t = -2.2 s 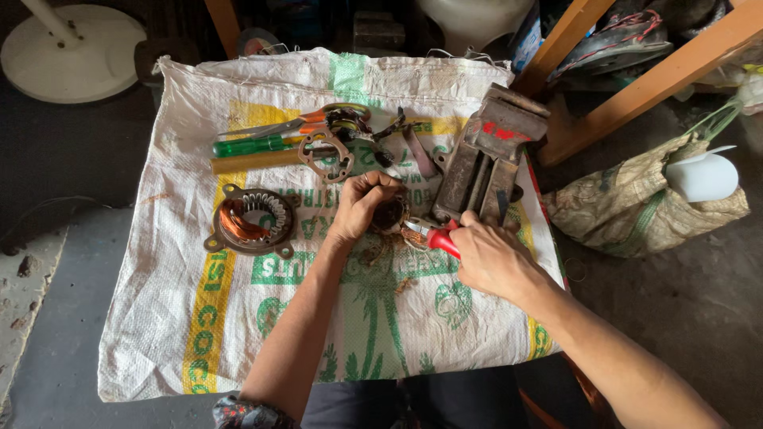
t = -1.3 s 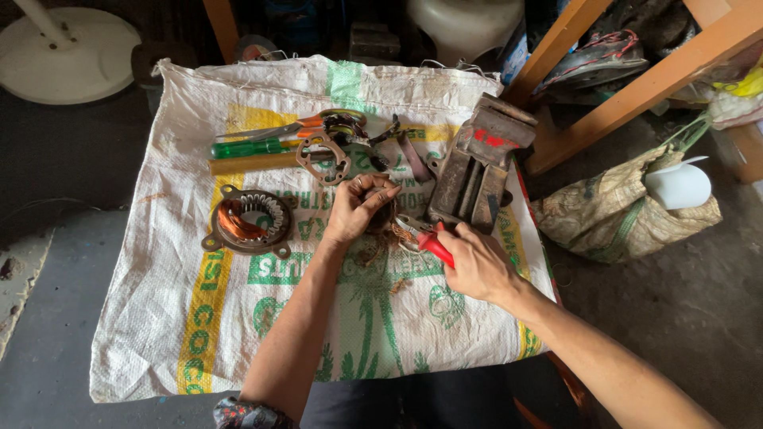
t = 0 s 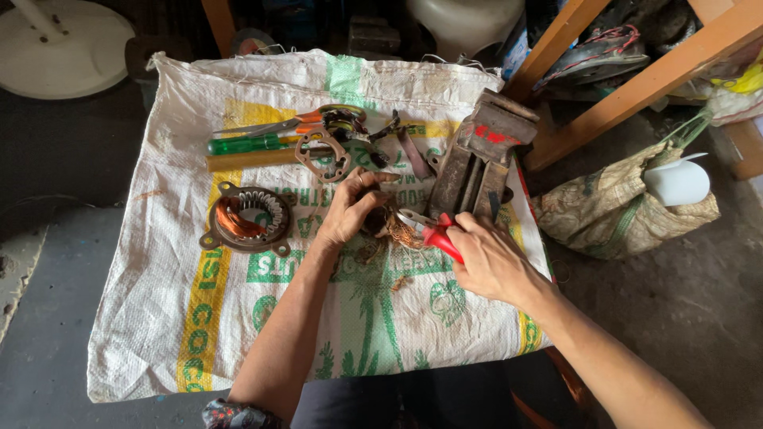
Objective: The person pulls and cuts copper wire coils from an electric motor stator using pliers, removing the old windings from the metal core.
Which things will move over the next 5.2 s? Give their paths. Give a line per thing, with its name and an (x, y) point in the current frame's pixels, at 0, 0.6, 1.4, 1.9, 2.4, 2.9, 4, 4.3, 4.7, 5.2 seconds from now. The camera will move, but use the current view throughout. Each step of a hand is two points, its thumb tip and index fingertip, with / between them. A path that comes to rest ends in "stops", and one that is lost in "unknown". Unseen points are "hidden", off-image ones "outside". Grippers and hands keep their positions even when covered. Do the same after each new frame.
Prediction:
red-handled pliers: (435, 234) (430, 239) (425, 239) (430, 239) (427, 238) (428, 242) (434, 230) (436, 241) (431, 249) (427, 244)
left hand: (384, 197)/(391, 180) (374, 191)/(387, 185) (370, 181)/(385, 175) (374, 189)/(388, 173) (377, 188)/(392, 174) (370, 188)/(380, 170) (376, 194)/(390, 177) (396, 197)/(393, 185) (394, 199)/(394, 184) (387, 183)/(387, 170)
right hand: (464, 262)/(459, 249) (461, 267)/(454, 244) (456, 264)/(445, 232) (463, 260)/(449, 231) (442, 244)/(442, 216) (466, 269)/(455, 257) (451, 254)/(445, 249) (458, 273)/(451, 248) (446, 285)/(457, 265) (453, 264)/(449, 245)

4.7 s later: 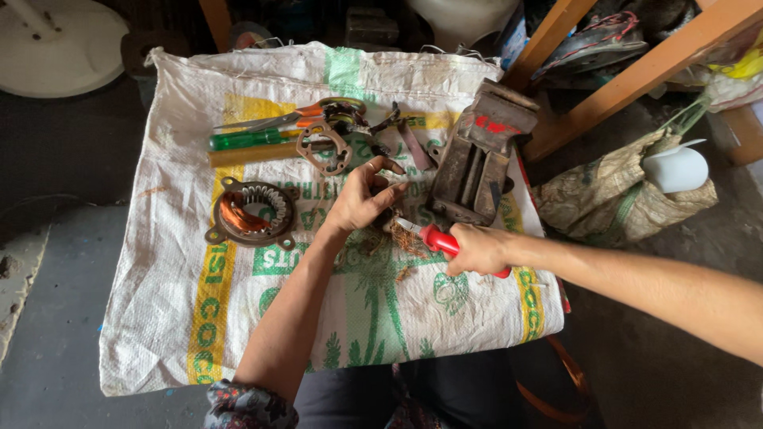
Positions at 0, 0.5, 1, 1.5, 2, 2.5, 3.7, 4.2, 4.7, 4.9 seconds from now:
red-handled pliers: (435, 238) (431, 234) (424, 239) (444, 227) (443, 223) (440, 222) (431, 232) (431, 225) (429, 230) (435, 223)
left hand: (398, 189)/(398, 175) (391, 174)/(391, 161) (387, 175)/(380, 156) (388, 179)/(384, 162) (389, 178)/(385, 168) (387, 179)/(388, 162) (382, 175)/(393, 164) (379, 173)/(385, 164) (377, 173)/(381, 161) (377, 170)/(384, 158)
right hand: (451, 274)/(462, 254) (458, 253)/(453, 234) (439, 260)/(445, 227) (478, 257)/(452, 251) (475, 254)/(443, 238) (475, 243)/(446, 239) (461, 254)/(462, 243) (474, 246)/(460, 218) (460, 254)/(463, 247) (473, 245)/(467, 235)

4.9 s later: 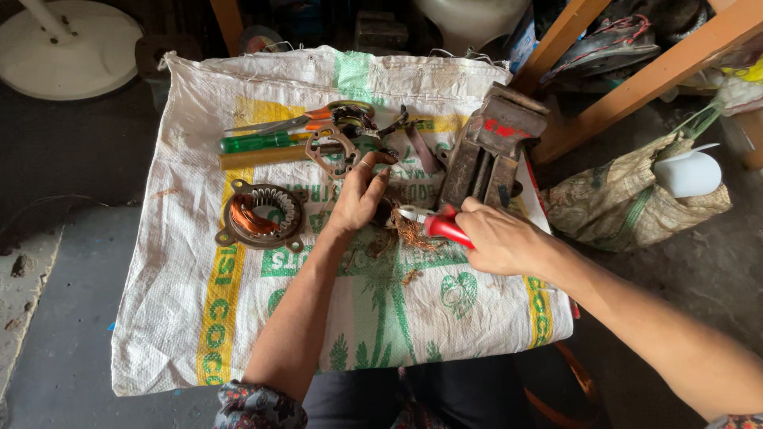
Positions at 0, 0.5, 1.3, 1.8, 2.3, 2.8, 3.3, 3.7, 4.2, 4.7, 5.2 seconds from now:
red-handled pliers: (441, 225) (440, 221) (444, 210) (444, 207) (441, 208) (441, 205) (443, 221) (434, 229) (435, 221) stops
left hand: (385, 172)/(391, 160) (384, 172)/(392, 160) (385, 172)/(391, 159) (388, 178)/(398, 163) (385, 176)/(396, 161) (385, 175)/(396, 163) (407, 185)/(399, 172) (393, 185)/(394, 171) (390, 174)/(390, 164) (389, 176)/(397, 167) (399, 182)/(411, 171)
right hand: (479, 247)/(473, 237) (483, 245)/(479, 240) (480, 232)/(485, 225) (484, 230)/(474, 233) (474, 231)/(466, 229) (468, 227)/(461, 227) (466, 252)/(469, 251) (465, 254)/(471, 244) (484, 242)/(464, 200) (475, 229)/(463, 194) (470, 216)/(460, 193)

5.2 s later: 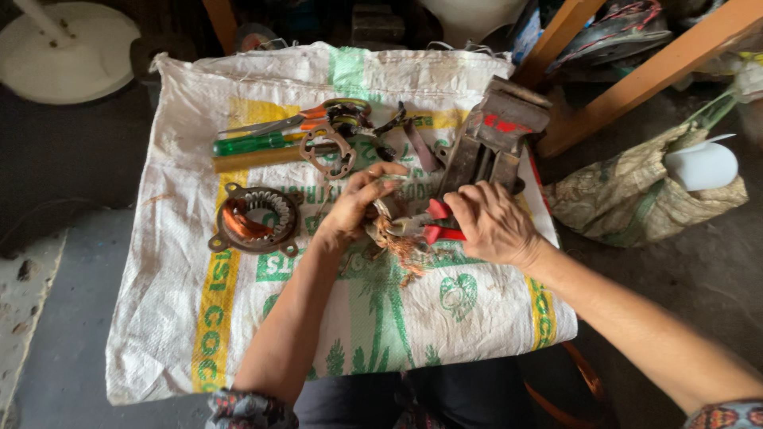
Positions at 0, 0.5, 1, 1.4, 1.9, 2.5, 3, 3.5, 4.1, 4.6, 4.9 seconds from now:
red-handled pliers: (434, 223) (446, 230) (446, 219) (433, 211) (437, 218) (438, 231) (427, 236) (436, 224) (438, 210) (426, 208) (430, 208)
left hand: (391, 184)/(404, 171) (384, 173)/(390, 164) (383, 174)/(390, 164) (382, 177)/(391, 163) (393, 177)/(392, 169) (384, 176)/(392, 166) (382, 167)/(385, 161) (372, 168)/(379, 161) (375, 171)/(384, 155) (377, 175)/(387, 155) (383, 174)/(388, 163)
right hand: (466, 217)/(455, 193) (499, 252)/(485, 234) (487, 246)/(473, 240) (462, 236)/(461, 234) (459, 242)/(463, 235) (480, 255)/(465, 233) (444, 261)/(459, 224) (478, 254)/(471, 239) (474, 236)/(471, 232) (430, 231)/(453, 230) (453, 234)/(457, 221)

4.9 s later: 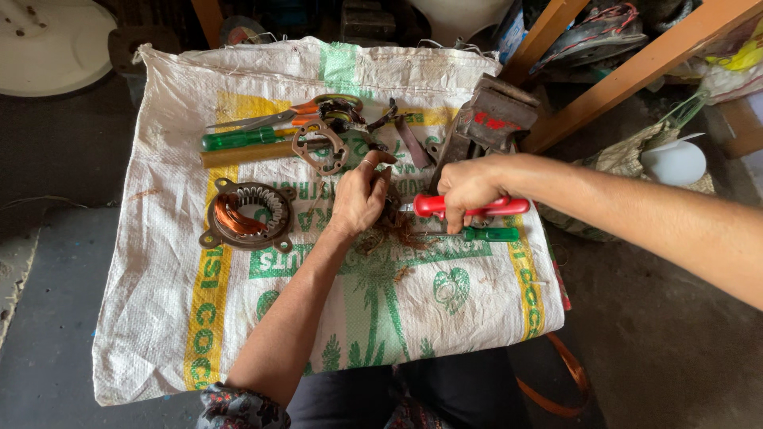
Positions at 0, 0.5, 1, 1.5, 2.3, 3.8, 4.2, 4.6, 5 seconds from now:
red-handled pliers: (430, 206) (437, 224) (442, 255) (468, 248) (443, 204) (441, 223) (436, 226) (431, 226) (420, 237)
left hand: (384, 171)/(389, 161) (372, 166)/(382, 158) (369, 158)/(368, 157) (363, 170)/(373, 155) (370, 163)/(379, 159) (404, 174)/(390, 180) (397, 167)/(386, 165) (395, 161)/(389, 166) (383, 162)/(383, 161)
right hand: (453, 232)/(457, 218) (473, 242)/(448, 207) (455, 295)/(464, 281) (489, 281)/(489, 240) (477, 226)/(456, 223) (455, 248)/(453, 222) (456, 263)/(467, 249) (469, 253)/(460, 219) (452, 259)/(448, 224)

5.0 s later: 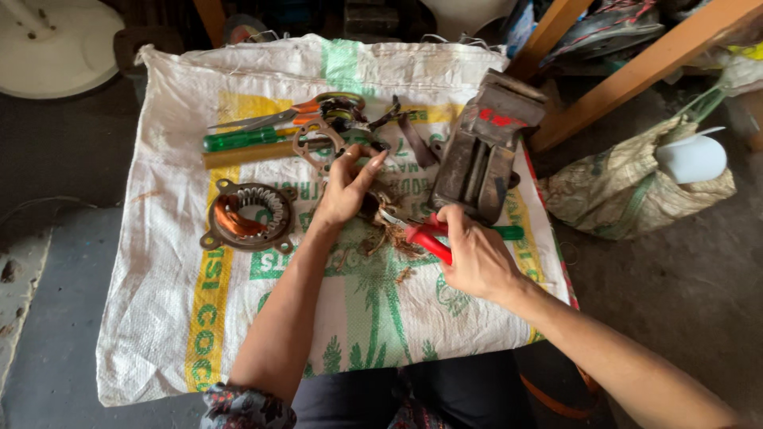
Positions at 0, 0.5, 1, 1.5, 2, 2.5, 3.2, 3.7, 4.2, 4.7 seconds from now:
red-handled pliers: (421, 234) (439, 221) (435, 212) (440, 226) (435, 219) (429, 216) (436, 226) (461, 225) (451, 213) (451, 210)
left hand: (381, 158)/(382, 157) (383, 158)/(387, 155) (392, 159)/(389, 159) (411, 173)/(400, 175) (393, 155)/(389, 161) (379, 161)/(389, 168) (368, 149)/(371, 149) (366, 158)/(363, 146) (373, 162)/(372, 147) (379, 157)/(391, 156)
right hand: (453, 256)/(448, 221) (471, 255)/(454, 249) (446, 231)/(444, 227) (461, 262)/(486, 252) (471, 243)/(469, 224) (476, 230)/(468, 196) (462, 251)/(473, 216) (501, 259)/(490, 243) (493, 236)/(477, 234) (493, 233)/(478, 232)

